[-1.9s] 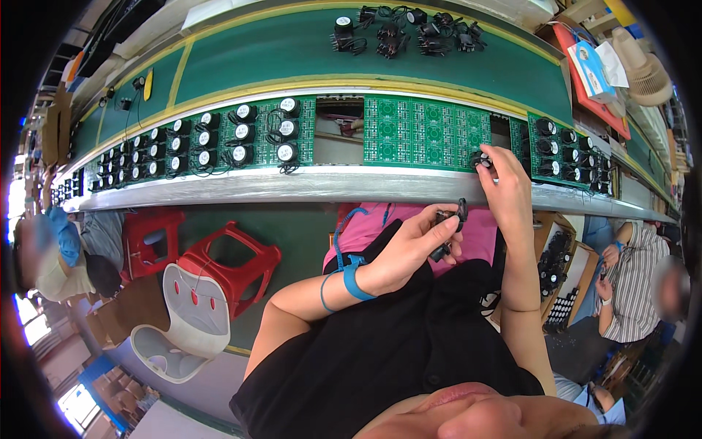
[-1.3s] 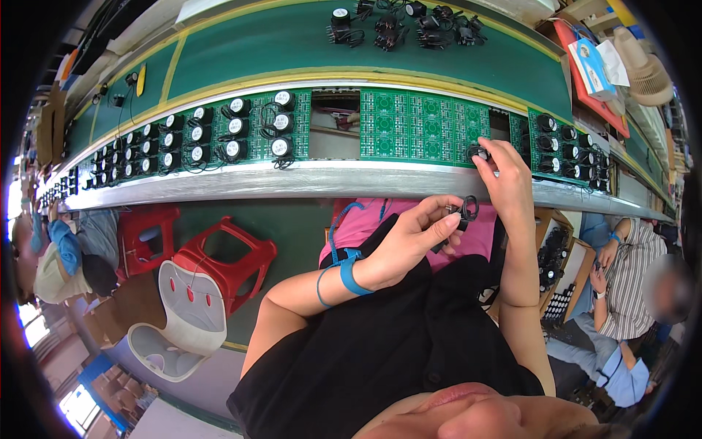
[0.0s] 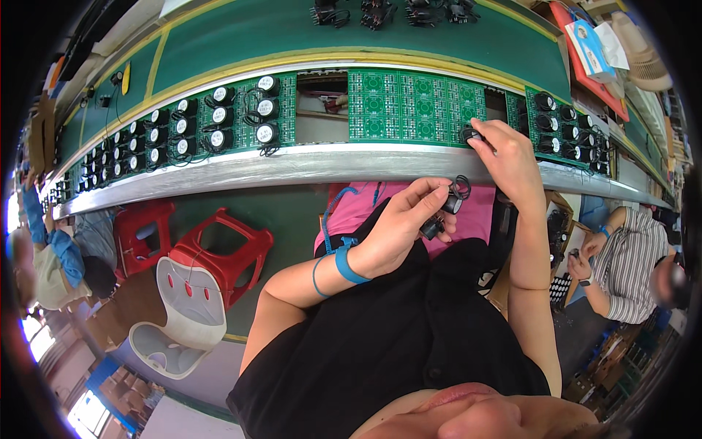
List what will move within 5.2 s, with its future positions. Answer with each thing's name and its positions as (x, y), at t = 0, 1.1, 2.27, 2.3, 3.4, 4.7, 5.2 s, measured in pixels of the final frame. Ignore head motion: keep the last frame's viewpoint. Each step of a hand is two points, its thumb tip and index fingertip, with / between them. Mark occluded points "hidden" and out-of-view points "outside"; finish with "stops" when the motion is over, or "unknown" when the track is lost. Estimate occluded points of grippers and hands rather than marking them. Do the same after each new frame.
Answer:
black cylindrical wired component with white label: (453, 200) (457, 181) (472, 110) stops
black cylindrical wired component with white label: (432, 227) hidden (439, 212) (437, 212) (431, 181) (471, 90) (467, 93)
left hand: (439, 187)/(456, 189) (440, 177)/(448, 165) (440, 188)/(460, 185) (439, 188)/(460, 185) (406, 152)/(443, 150) (428, 172)/(447, 166) (426, 180)/(442, 173)
right hand: (475, 143)/(476, 123) (468, 192)/(459, 165) (482, 118)/(474, 98) (483, 118)/(474, 98) (479, 166)/(453, 148) (481, 94)/(473, 77) (472, 95)/(467, 78)

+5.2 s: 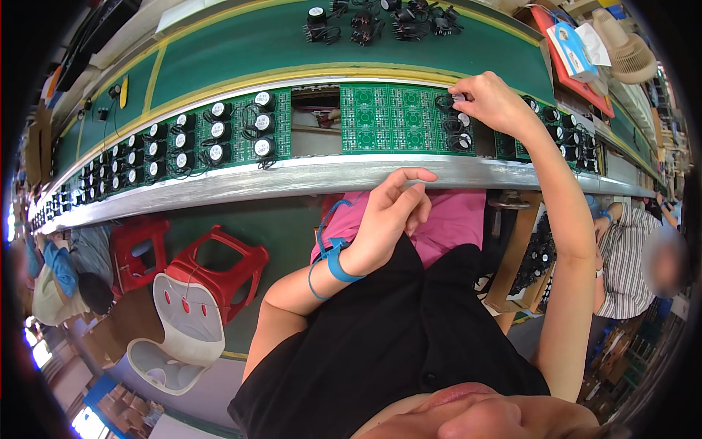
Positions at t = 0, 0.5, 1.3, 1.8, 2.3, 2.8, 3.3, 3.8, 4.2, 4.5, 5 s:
black cylindrical wired component with white label: hidden hidden hidden hidden hidden hidden hidden (552, 225) (506, 215) (451, 199) (426, 140)
black cylindrical wired component with white label: hidden hidden hidden hidden hidden (506, 245) (486, 258) (492, 252) (461, 238) (431, 224) (395, 213)
black cylindrical wired component with white label: hidden hidden hidden hidden hidden (499, 233) (482, 246) (486, 233) (458, 236) (433, 239) (405, 229)
left hand: (418, 186)/(434, 178) (398, 156)/(405, 142) (458, 134)/(462, 99) (450, 125)/(445, 99) (485, 164)/(502, 149) (507, 217)/(513, 233) (494, 229)/(488, 246) (500, 236)/(504, 232) (495, 220)/(499, 197) (438, 193)/(448, 168) (385, 190)/(401, 194)
right hand: (459, 103)/(454, 86) (458, 104)/(454, 90) (567, 250)/(567, 236) (520, 244)/(527, 223) (540, 239)/(551, 227) (542, 232)/(547, 216) (534, 204)/(537, 203) (547, 223)/(551, 230) (497, 228)/(509, 224) (479, 222)/(482, 188) (432, 153)/(428, 128)

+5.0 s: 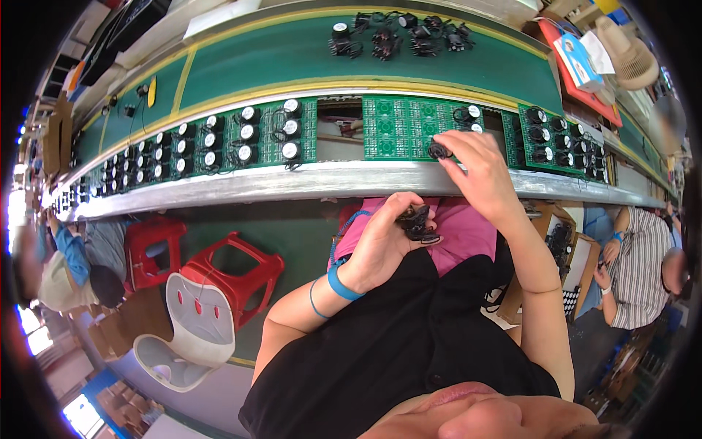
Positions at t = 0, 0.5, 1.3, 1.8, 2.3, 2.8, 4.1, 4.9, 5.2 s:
black cylindrical wired component with white label: (412, 217) (431, 233) (422, 216) (426, 223) (429, 192) (434, 201) (434, 124) stops
black cylindrical wired component with white label: (421, 233) (424, 252) (424, 241) (423, 252) (408, 217) (411, 234) (449, 218) (421, 227) (432, 200)
left hand: (404, 195)/(418, 200) (417, 202)/(442, 218) (398, 186)/(438, 199) (407, 181)/(449, 200) (434, 211)/(419, 175) (418, 190)/(435, 190) (439, 227)/(450, 202) (419, 190)/(431, 211) (417, 190)/(441, 218)
right hand: (447, 162)/(443, 138) (443, 156)/(438, 137) (447, 159)/(436, 143) (448, 239)/(436, 227) (447, 209)/(436, 176) (448, 210)/(431, 185) (441, 131)/(438, 115) (443, 230)/(422, 224) (446, 202)/(427, 189)

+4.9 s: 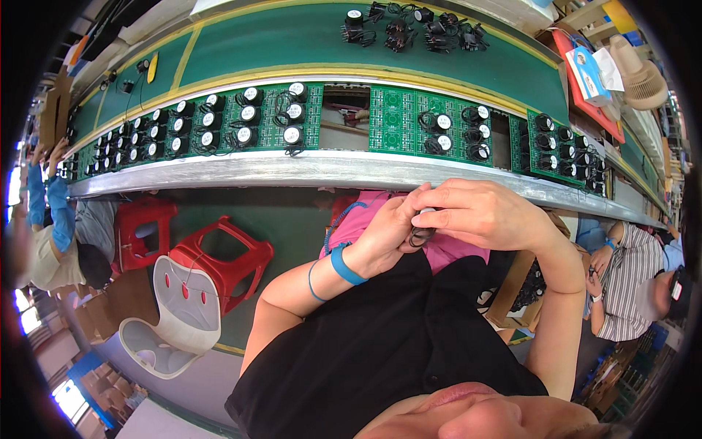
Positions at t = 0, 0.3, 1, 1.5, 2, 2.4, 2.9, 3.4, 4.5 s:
black cylindrical wired component with white label: (480, 153) (480, 153) (480, 153) (480, 153) (480, 153) (480, 153) (480, 153) (488, 148) (503, 155)
black cylindrical wired component with white label: (482, 132) (482, 132) (482, 132) (482, 132) (482, 132) (482, 132) (482, 132) (486, 128) (503, 136)
black cylindrical wired component with white label: (480, 113) (480, 113) (480, 113) (480, 113) (480, 113) (480, 113) (480, 113) (485, 110) (501, 119)
black cylindrical wired component with white label: (442, 144) (442, 144) (442, 144) (442, 144) (442, 144) (442, 144) (442, 144) (449, 139) (467, 146)
black cylindrical wired component with white label: (441, 123) (441, 123) (441, 123) (441, 123) (441, 123) (441, 123) (441, 123) (449, 120) (469, 128)
black cylindrical wired component with white label: (422, 225) (436, 199) (441, 101) (438, 105) (437, 102) (439, 102) (439, 102) (447, 99) (465, 108)
green circuit board panel: (432, 124) (432, 124) (432, 124) (432, 124) (432, 124) (432, 124) (443, 124) (453, 125) (463, 128)
left hand: (422, 187)/(433, 209) (421, 187)/(442, 217) (422, 192)/(439, 218) (424, 194)/(438, 218) (421, 191)/(435, 217) (382, 168)/(386, 154) (370, 149)/(368, 130) (387, 148)/(388, 126) (500, 247)/(502, 251)
right hand: (445, 230)/(425, 222) (450, 201)/(433, 186) (446, 107)/(441, 91) (443, 109)/(439, 96) (439, 107)/(437, 94) (529, 162)/(531, 129) (547, 279)/(550, 272) (533, 251)/(543, 234) (536, 263)/(550, 246)

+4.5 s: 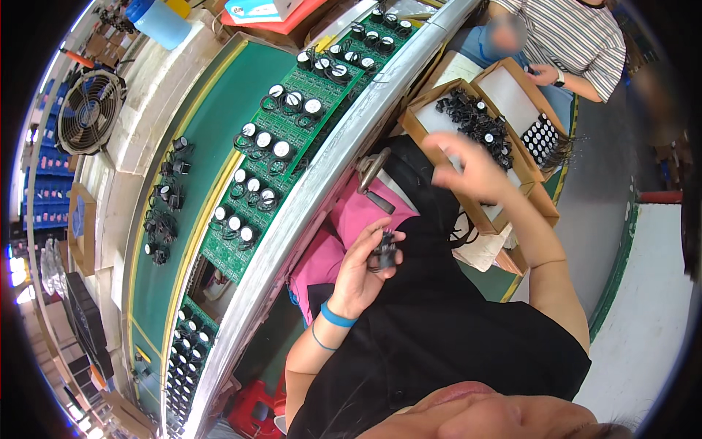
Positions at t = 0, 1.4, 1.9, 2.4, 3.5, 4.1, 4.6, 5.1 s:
black cylindrical wired component with white label: hidden (316, 242) (232, 266) (237, 255) (230, 272) stops
black cylindrical wired component with white label: (385, 241) (311, 282) (297, 303) (292, 303) (269, 304) (251, 293) (223, 247) (225, 245)
black cylindrical wired component with white label: (384, 259) (320, 301) (311, 321) (306, 323) (281, 323) (276, 323) (265, 315) (266, 309)
left hand: (371, 230)/(388, 219) (305, 275)/(320, 263) (290, 299)/(302, 282) (293, 298)/(302, 278) (255, 301)/(269, 277) (243, 301)/(275, 282) (274, 309)/(262, 280) (263, 307)/(269, 271)
right hand: (437, 175)/(430, 143) (341, 242)/(330, 240) (245, 262)/(228, 258) (246, 251)/(232, 242) (245, 274)/(226, 279) (270, 280)/(240, 282) (234, 237)/(216, 236) (234, 238)/(220, 233)

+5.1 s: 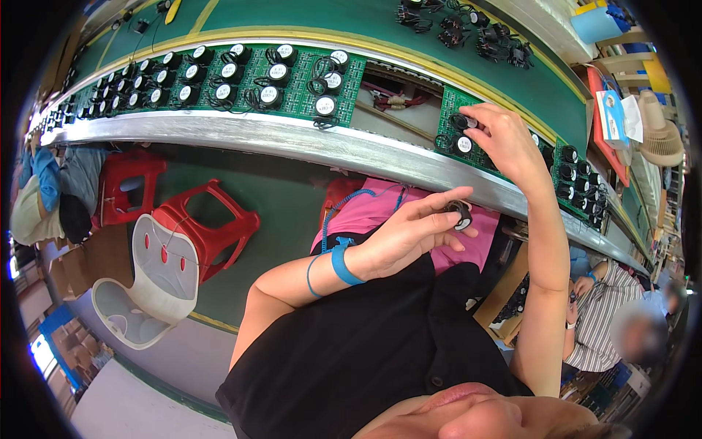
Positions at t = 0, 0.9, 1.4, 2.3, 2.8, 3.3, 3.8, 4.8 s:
black cylindrical wired component with white label: (458, 215) (456, 194) (455, 175) (473, 97) (469, 102) stops
left hand: (456, 209)/(470, 193) (442, 182)/(466, 190) (454, 191)/(448, 150) (433, 184)/(445, 159) (436, 186)/(450, 175) (436, 187)/(451, 176) (381, 152)/(395, 134) (114, 121)/(94, 110)
right hand: (471, 131)/(466, 109) (490, 141)/(482, 119) (467, 189)/(461, 157) (476, 105)/(474, 86) (476, 109)/(473, 90) (470, 111)/(460, 93) (499, 137)/(496, 108) (478, 241)/(476, 243)

